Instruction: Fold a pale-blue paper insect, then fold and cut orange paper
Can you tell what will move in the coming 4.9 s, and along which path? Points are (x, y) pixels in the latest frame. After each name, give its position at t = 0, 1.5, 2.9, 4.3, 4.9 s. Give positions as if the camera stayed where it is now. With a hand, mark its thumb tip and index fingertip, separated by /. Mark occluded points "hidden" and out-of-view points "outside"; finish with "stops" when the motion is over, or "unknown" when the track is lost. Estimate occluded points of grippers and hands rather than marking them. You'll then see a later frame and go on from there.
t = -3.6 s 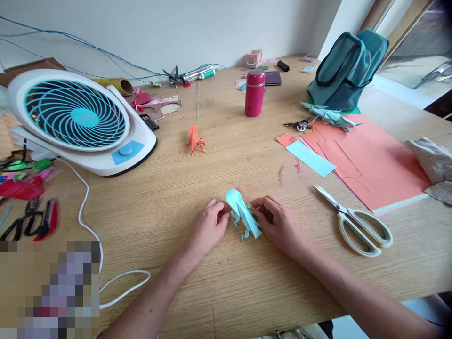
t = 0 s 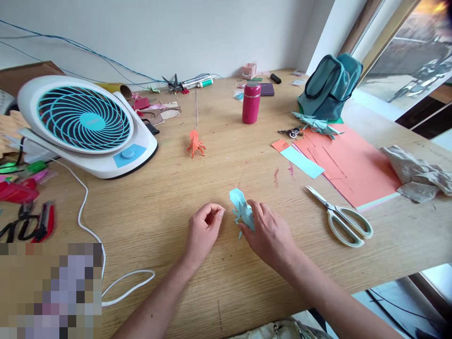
small pale-blue paper insect: (242, 209) (208, 138) stops
left hand: (222, 211)/(223, 215) (196, 209)/(200, 214) (207, 194)/(211, 200) (215, 158)/(212, 153) (215, 158)/(209, 150)
right hand: (243, 223)/(245, 209) (217, 135)/(224, 128) (218, 147)/(220, 143) stops

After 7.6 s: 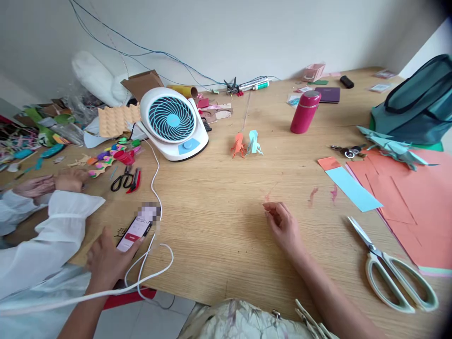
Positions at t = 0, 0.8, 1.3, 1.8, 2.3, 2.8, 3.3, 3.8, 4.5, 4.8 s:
smartphone: (137, 231) (164, 218) (168, 215) stops
left hand: (138, 235)/(110, 227) (167, 225)/(145, 213) unknown
right hand: (268, 212)/(264, 209) (267, 212)/(261, 209) (311, 196)/(307, 188) (406, 216)/(441, 212) (438, 218)/outside (420, 231)/(441, 216) (406, 200)/(437, 206) (390, 189)/(412, 199) (387, 188)/(411, 190) (395, 192)/(415, 200)

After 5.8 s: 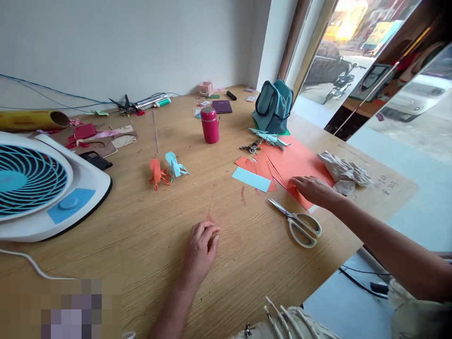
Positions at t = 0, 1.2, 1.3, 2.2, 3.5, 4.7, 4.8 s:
orange paper sheet: (297, 167) (297, 167) (297, 167) (300, 166) (314, 157) (203, 253) (203, 257)
left hand: (216, 235)/(221, 231) (216, 235)/(222, 230) (216, 235)/(221, 230) (270, 203)/(275, 203) (258, 185)/(264, 188) (182, 245)/(176, 238) (182, 246)/(170, 235)
right hand: (303, 188)/(290, 184) (298, 190)/(282, 181) (299, 189)/(281, 181) (293, 178)/(291, 179) (333, 140)/(327, 136) (208, 327)/(216, 325) (206, 331)/(217, 332)

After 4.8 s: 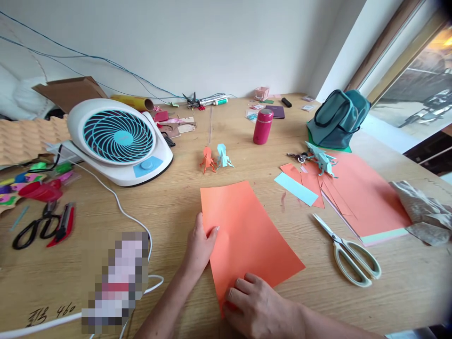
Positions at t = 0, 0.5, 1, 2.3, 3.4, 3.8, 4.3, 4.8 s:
orange paper sheet: (244, 238) (247, 251) (247, 255) (239, 258) (250, 258) (243, 255) (238, 258) (235, 262)
left hand: (217, 226)/(208, 213) (217, 224)/(206, 204) (216, 225)/(220, 217) (213, 228)/(211, 217) (221, 229)/(221, 223) (214, 224)/(214, 219) (212, 228)/(212, 224) (223, 241)/(226, 231)
right hand: (228, 309)/(238, 316) outside outside (269, 214)/(262, 209) (269, 215)/(264, 215) (266, 225)/(263, 206) (280, 248)/(261, 239) (271, 261)/(254, 254)

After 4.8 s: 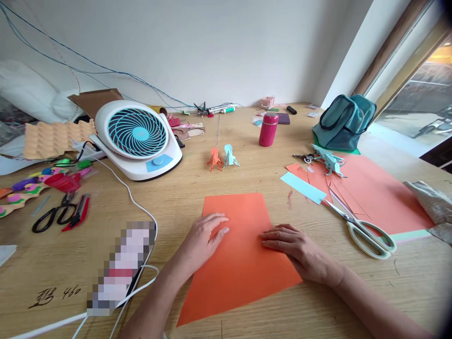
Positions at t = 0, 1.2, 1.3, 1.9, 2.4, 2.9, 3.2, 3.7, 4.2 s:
orange paper sheet: (239, 250) (252, 227) (252, 230) (251, 228) (250, 242) (253, 246) (255, 252) (261, 253) (263, 254)
left hand: (228, 231)/(231, 221) (229, 228)/(232, 225) (230, 227)/(230, 225) (242, 209)/(239, 203) (251, 240)/(239, 220) (249, 237)/(237, 221) (249, 237)/(239, 221) (253, 237)/(241, 226) (253, 243)/(244, 228)
right hand: (277, 253)/(259, 246) (284, 228)/(292, 243) (284, 228)/(296, 243) (280, 226)/(291, 236) (281, 228)/(291, 239) (284, 229)/(290, 239) (287, 232)/(290, 238) (293, 231)/(292, 234) (294, 230)/(293, 233)

